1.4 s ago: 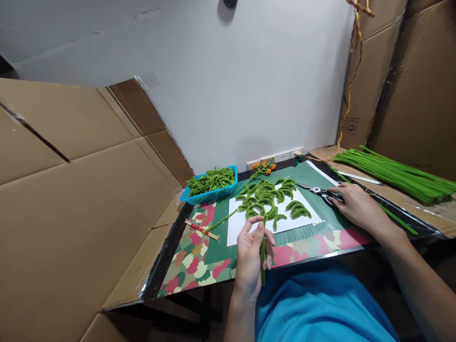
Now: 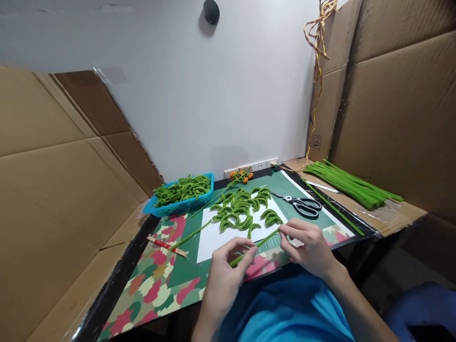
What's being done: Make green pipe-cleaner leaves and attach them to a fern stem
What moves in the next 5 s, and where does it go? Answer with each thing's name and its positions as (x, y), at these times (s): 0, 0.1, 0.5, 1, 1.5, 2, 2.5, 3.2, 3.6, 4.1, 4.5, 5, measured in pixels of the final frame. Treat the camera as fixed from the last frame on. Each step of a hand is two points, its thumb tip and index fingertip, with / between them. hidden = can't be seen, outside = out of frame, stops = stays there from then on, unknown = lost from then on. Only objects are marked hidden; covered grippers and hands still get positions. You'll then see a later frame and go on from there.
green pipe cleaner piece: (256, 246) (255, 239) (236, 244) (238, 241) (235, 243) (232, 242) (232, 241) (230, 246) (234, 251) (235, 257) (235, 255) (233, 247)
left hand: (260, 249)/(256, 250) (248, 240)/(244, 244) (258, 238)/(254, 239) (257, 238)/(255, 246) (254, 238)/(254, 245) (250, 237)/(250, 245) (252, 237)/(250, 246) (249, 237)/(249, 247) (250, 245)/(251, 251) (252, 249)/(254, 255) (246, 247)/(253, 254) (249, 243)/(253, 251)
right hand: (283, 231)/(278, 239) (285, 228)/(282, 238) (266, 245)/(268, 263) (263, 247)/(263, 264) (259, 246)/(261, 257) (258, 247)/(257, 257) (258, 250)/(257, 257) (258, 251)/(255, 260) (259, 259)/(258, 262) (259, 261)/(259, 257) (260, 260)/(260, 271) (261, 255)/(258, 259)

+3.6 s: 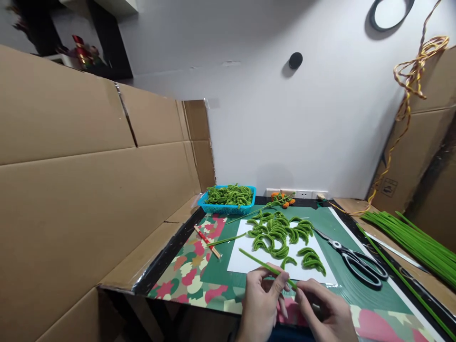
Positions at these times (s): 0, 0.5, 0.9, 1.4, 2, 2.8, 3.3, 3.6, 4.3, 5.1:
green pipe cleaner piece: (269, 268) (270, 275) (271, 273) (270, 264) (274, 265) (273, 261) (279, 266) (287, 269) (292, 288) (306, 291)
left hand: (289, 271)/(286, 278) (290, 277)/(288, 284) (286, 271)/(288, 282) (290, 269)/(289, 279) (284, 262)/(287, 277) (283, 260)/(287, 271) (277, 256)/(283, 259) (284, 260)/(284, 266) (292, 277)/(301, 295) (313, 308)/(306, 339)
right hand: (296, 291)/(291, 295) (297, 294)/(294, 289) (297, 293)/(292, 305) (299, 288)/(293, 292) (301, 291)/(300, 316) (296, 288)/(289, 288) (299, 291)/(299, 306) (308, 286)/(307, 270) (309, 286)/(298, 285) (306, 287)/(304, 298)

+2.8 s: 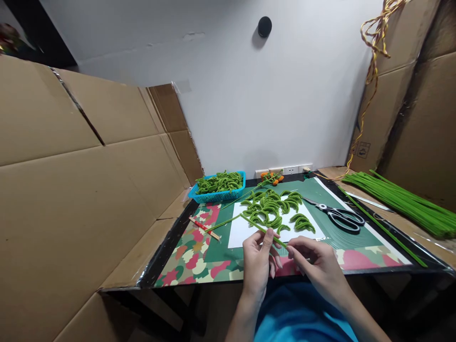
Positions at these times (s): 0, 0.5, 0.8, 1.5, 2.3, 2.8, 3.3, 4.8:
green pipe cleaner piece: (265, 231) (271, 234) (278, 235) (284, 248) (296, 248) (297, 253) (296, 238) (294, 238)
left hand: (273, 227)/(279, 237) (268, 226)/(275, 228) (274, 228)/(276, 233) (283, 240)/(293, 253) (303, 260)/(300, 284) (305, 265)/(319, 285) (293, 241)/(289, 241) (290, 243)/(286, 237)
right hand: (288, 248)/(282, 250) (290, 249)/(292, 262) (297, 244)/(296, 231) (297, 243)/(289, 244) (295, 245)/(295, 254) (293, 248)/(299, 260) (298, 238)/(297, 243) (305, 230)/(303, 243)

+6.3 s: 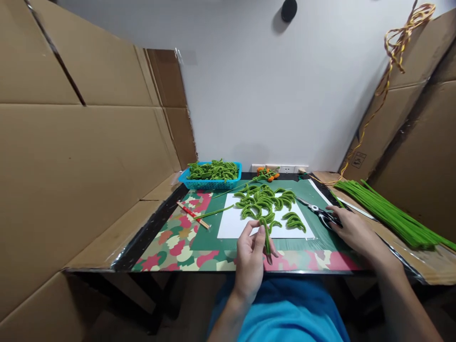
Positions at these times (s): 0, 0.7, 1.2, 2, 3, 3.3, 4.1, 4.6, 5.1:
black-handled scissors: (322, 213) (318, 227) (306, 238) (300, 237) (302, 245) stops
green pipe cleaner piece: (267, 241) (259, 236) (257, 237) (263, 245) (259, 248) (260, 248) (265, 248) (268, 245) (271, 243)
left hand: (264, 225)/(266, 230) (263, 232)/(262, 238) (256, 230)/(259, 235) (259, 229)/(263, 233) (272, 236)/(273, 242) (275, 238)/(275, 244) (280, 239)/(279, 243) (282, 240)/(281, 244) (280, 238)/(278, 255)
right hand: (331, 219)/(325, 208) (329, 233)/(323, 215) (318, 245)/(316, 223) (315, 244)/(313, 225) (313, 247)/(306, 229) (312, 249)/(305, 230) (311, 249)/(304, 232) stops

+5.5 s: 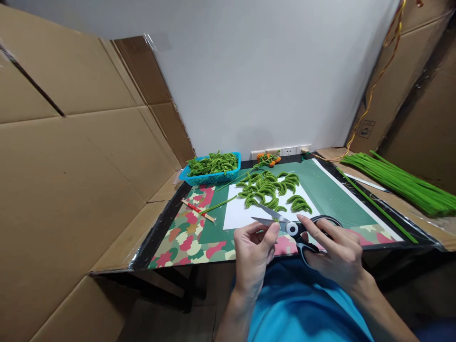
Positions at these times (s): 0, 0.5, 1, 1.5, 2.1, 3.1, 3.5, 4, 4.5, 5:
black-handled scissors: (299, 230) (305, 218) (340, 198) (335, 198) (334, 197) (339, 203) stops
green pipe cleaner piece: (273, 229) (267, 223) (239, 224) (234, 219) (235, 212) (252, 221) (274, 224) (292, 226) stops
left hand: (281, 222)/(280, 233) (275, 220)/(273, 221) (250, 215)/(254, 214) (243, 210)/(241, 206) (240, 210)/(236, 203) (262, 216)/(268, 213) (279, 225)/(276, 215) (287, 227)/(287, 230) (284, 226)/(283, 227) (283, 226)/(283, 229)
right hand: (311, 231)/(298, 216) (319, 221)/(304, 205) (345, 211)/(342, 191) (339, 208)/(338, 194) (339, 207)/(339, 193) (347, 209)/(340, 200) (326, 207)/(319, 200) (303, 219)/(302, 234) (303, 215)/(300, 230) (304, 223)/(302, 234)

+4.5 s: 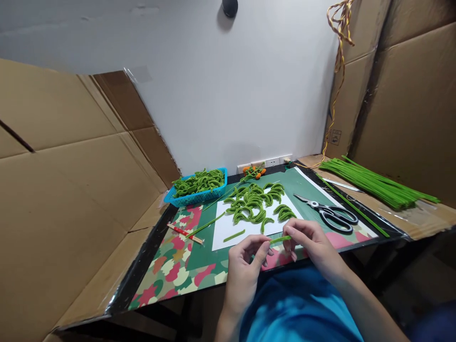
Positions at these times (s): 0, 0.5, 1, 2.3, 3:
green pipe cleaner piece: (279, 239) (278, 240) (278, 240) (281, 234) (293, 233)
left hand: (271, 241)/(271, 242) (270, 242)/(272, 244) (266, 240)/(272, 248) (270, 242)/(274, 238) (282, 242)/(279, 237)
right hand: (285, 228)/(286, 243) (287, 236)/(289, 247) (281, 240)/(290, 249) (288, 225)/(295, 241) (300, 218)/(299, 234)

